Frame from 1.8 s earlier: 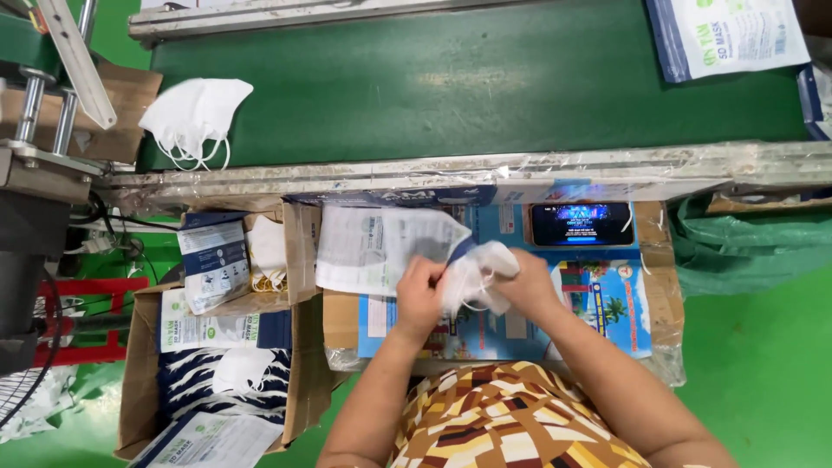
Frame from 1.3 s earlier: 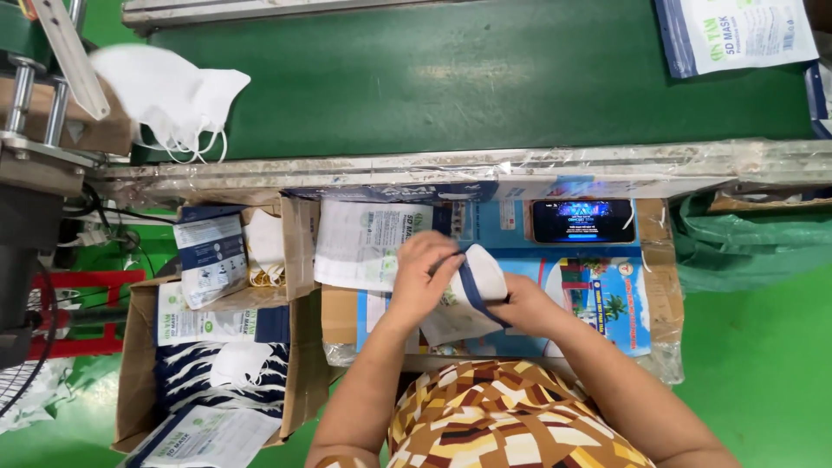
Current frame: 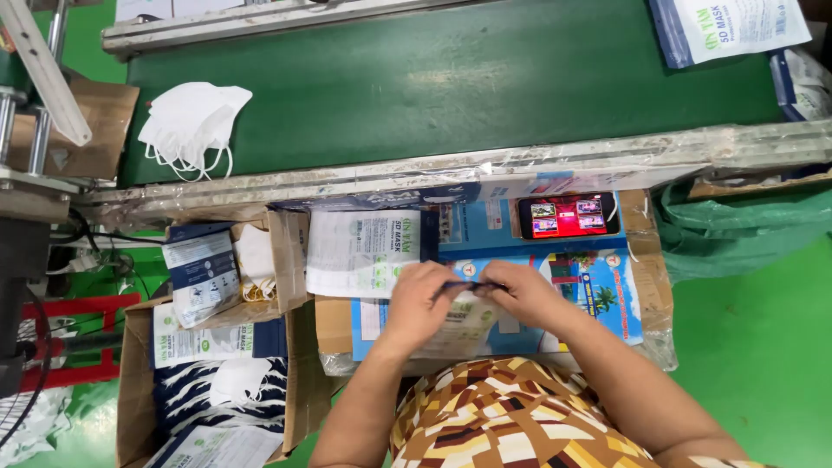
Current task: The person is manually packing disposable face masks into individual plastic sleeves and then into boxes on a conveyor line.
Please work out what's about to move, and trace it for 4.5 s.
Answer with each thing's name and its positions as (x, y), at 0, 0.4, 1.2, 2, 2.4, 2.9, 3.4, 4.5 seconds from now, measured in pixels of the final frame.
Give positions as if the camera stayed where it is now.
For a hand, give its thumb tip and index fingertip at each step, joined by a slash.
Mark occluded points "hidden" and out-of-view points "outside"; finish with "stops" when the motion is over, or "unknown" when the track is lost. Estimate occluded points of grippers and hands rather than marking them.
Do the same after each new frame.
white and navy mask pouch: (460, 320) (562, 155) (722, 35) stops
stack of white face masks: (192, 120) (192, 120) (456, 232) (469, 269) (479, 280) (496, 247) (456, 278) hidden
white and navy mask pouch: (372, 252) (372, 252) (372, 252) (372, 252) (372, 252) (370, 248) (415, 247) (455, 312)
left hand: (459, 287)/(459, 281) (391, 192)/(367, 164) (440, 260)/(447, 235) (461, 290)/(441, 228) (471, 292)/(473, 245) (428, 262)/(423, 249) (448, 277)/(443, 272) (458, 279)/(457, 272)
right hand: (486, 291)/(482, 286) (553, 220)/(537, 217) (485, 257)/(484, 222) (473, 295)/(487, 239) (475, 294)/(471, 271) (510, 274)/(496, 254) (473, 281)/(474, 266) (477, 297)/(468, 273)

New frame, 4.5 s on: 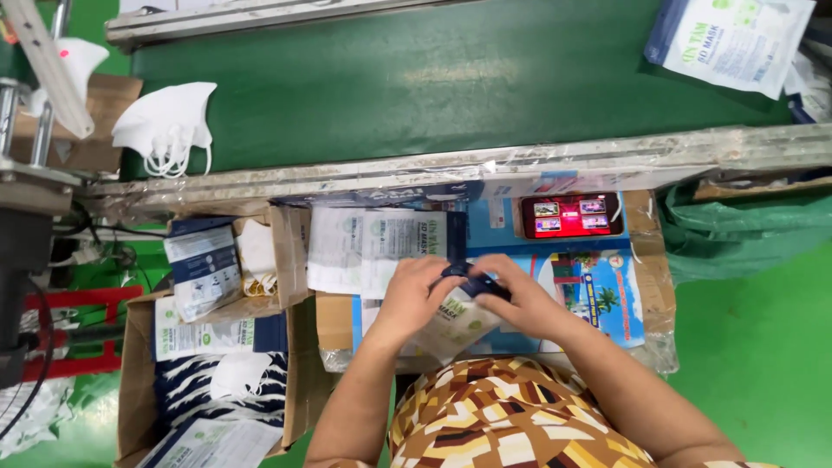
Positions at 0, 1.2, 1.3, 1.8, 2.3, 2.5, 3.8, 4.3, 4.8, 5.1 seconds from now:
white and navy mask pouch: (455, 316) (544, 187) (535, 178) (818, 117) hidden hidden hidden hidden hidden hidden
stack of white face masks: (166, 122) (166, 122) (166, 122) (166, 122) (166, 122) (166, 122) (166, 122) (166, 122) (264, 103) (324, 108)
left hand: (459, 282)/(457, 275) (435, 268)/(412, 238) (435, 268)/(412, 237) (434, 268)/(412, 237) (433, 271)/(410, 241) (434, 272)/(411, 242) (412, 255)/(389, 228) (429, 272)/(404, 244) (329, 127)/(278, 83) (338, 138)/(327, 122)
right hand: (478, 300)/(469, 276) (549, 229)/(533, 241) (550, 214)/(544, 225) (536, 240)/(529, 236) (504, 280)/(504, 272) (504, 279)/(505, 272) (494, 265)/(493, 261) (515, 289)/(517, 282) (521, 289)/(522, 279) (526, 278)/(522, 266)

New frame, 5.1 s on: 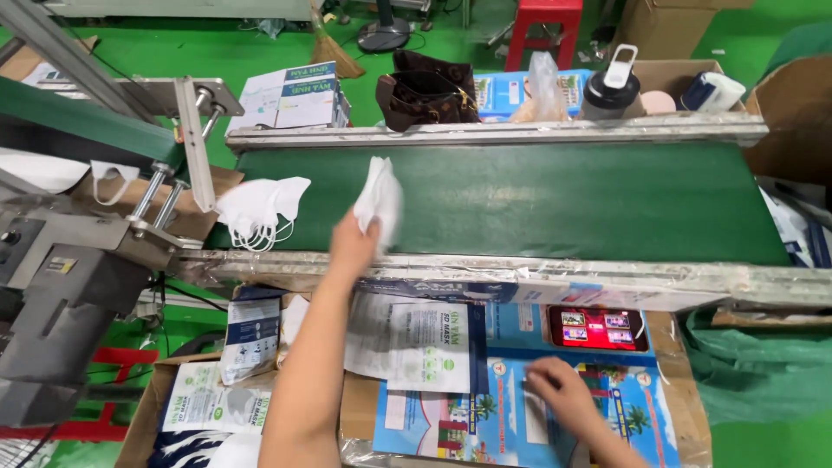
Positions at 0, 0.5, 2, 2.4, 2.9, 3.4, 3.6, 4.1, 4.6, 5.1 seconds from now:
stack of white face masks: (378, 203) (484, 361) (473, 397) (505, 355) (504, 362) hidden hidden hidden hidden hidden
white and navy mask pouch: (424, 346) (424, 346) (420, 336) (445, 347) (473, 411) (487, 402) (482, 410) (479, 405) (479, 410) (695, 174)
white and navy mask pouch: hidden hidden hidden (467, 329) (467, 329) (467, 329) (467, 329) (467, 329) (467, 329) (447, 348)
left hand: (377, 226)/(370, 212) (467, 375)/(452, 314) (461, 342)/(451, 340) (478, 370)/(471, 368) (474, 367)/(467, 356) (472, 374)/(470, 369) (484, 379)/(480, 374) (477, 379)/(480, 372) (465, 373)/(467, 368) (412, 358)/(414, 333)
right hand: (533, 375)/(530, 363) (501, 376)/(508, 338) (495, 395)/(491, 372) (497, 369)/(500, 359) (489, 403)/(480, 390) (488, 402)/(486, 380) (489, 390)/(487, 378) (488, 392)/(485, 372) (504, 394)/(505, 385) (558, 351)/(550, 345)

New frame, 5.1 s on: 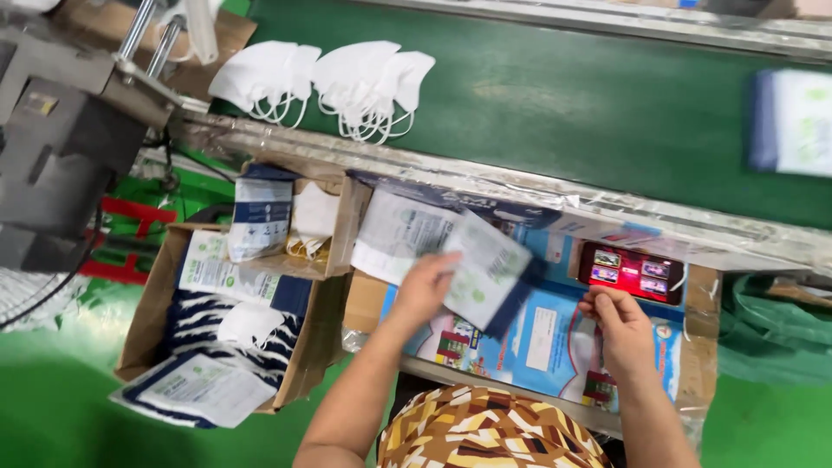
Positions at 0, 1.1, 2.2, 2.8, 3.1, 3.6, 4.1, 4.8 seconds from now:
stack of white face masks: (372, 82) (494, 264) (627, 343) (505, 304) (548, 294) hidden hidden hidden
white and navy mask pouch: (486, 273) (411, 228) (435, 255) (480, 252) (481, 282) (508, 311) (507, 335) (702, 244)
stack of white face masks: (266, 75) (266, 75) (266, 75) (266, 75) (266, 75) (266, 75) (266, 75) (405, 69)
left hand: (445, 275)/(452, 251) (467, 264)/(473, 251) (477, 269)/(468, 240) (501, 289)/(496, 283) (515, 301)/(512, 296) (507, 284)/(505, 281) (516, 303)/(517, 295) (405, 95)/(414, 68)
right hand: (604, 297)/(595, 289) (559, 285)/(540, 262) (572, 324)/(563, 308) (519, 314)/(525, 286) (531, 303)/(530, 291) (517, 333)/(513, 308) (532, 319)/(532, 311) (579, 300)/(568, 289)

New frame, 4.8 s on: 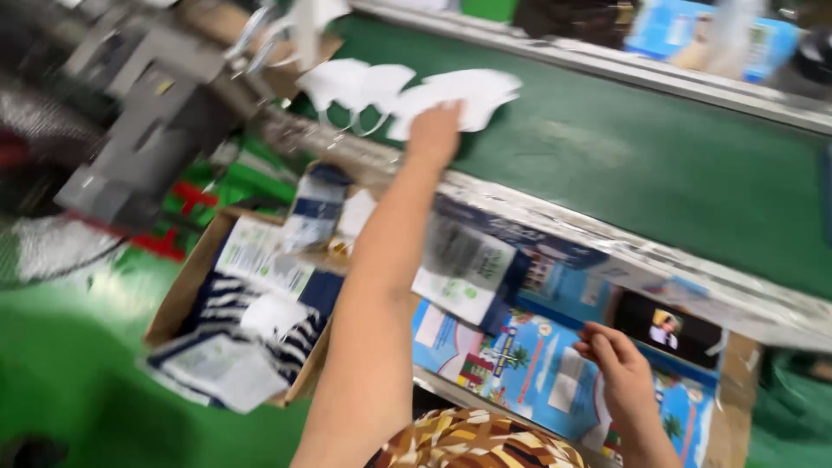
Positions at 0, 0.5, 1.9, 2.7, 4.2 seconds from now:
white and navy mask pouch: (752, 291) outside stops
stack of white face masks: (455, 99) (549, 313) (553, 339) (557, 327) (555, 325)
white and navy mask pouch: (465, 270) (465, 270) (465, 270) (462, 260) (513, 294)
left hand: (452, 122)/(463, 99) (517, 328)/(514, 272) (515, 322)/(533, 294) (493, 296)/(487, 290) (527, 327)/(519, 323)
right hand: (600, 337)/(590, 325) (562, 337)/(571, 315) (553, 355)/(550, 335) (565, 352)/(554, 323) (539, 329)/(537, 318)

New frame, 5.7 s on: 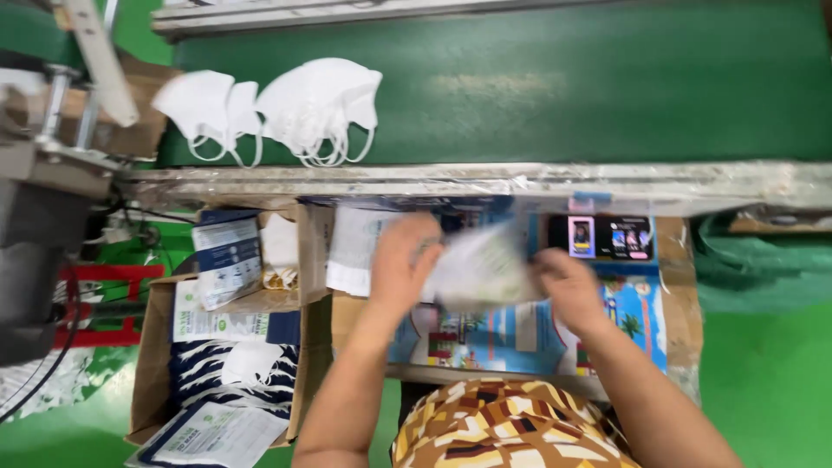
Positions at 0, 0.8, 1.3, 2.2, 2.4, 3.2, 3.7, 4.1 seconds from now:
white and navy mask pouch: (484, 265) (717, 53) stops
stack of white face masks: (320, 104) (480, 254) (495, 282) (493, 292) (510, 287) (504, 292) (587, 316) (508, 274)
left hand: (437, 243)/(429, 226) (453, 275)/(456, 249) (454, 328)/(447, 238) (471, 305)/(476, 281) (488, 303)/(484, 269) (485, 303)/(498, 252) (441, 272)/(436, 260) (450, 267)/(444, 262)
right hand: (528, 278)/(524, 266) (519, 271)/(509, 242) (525, 304)/(518, 287) (536, 308)/(560, 258) (511, 312)/(518, 270) (496, 305)/(496, 283) (545, 300)/(529, 290) (529, 301)/(505, 266)

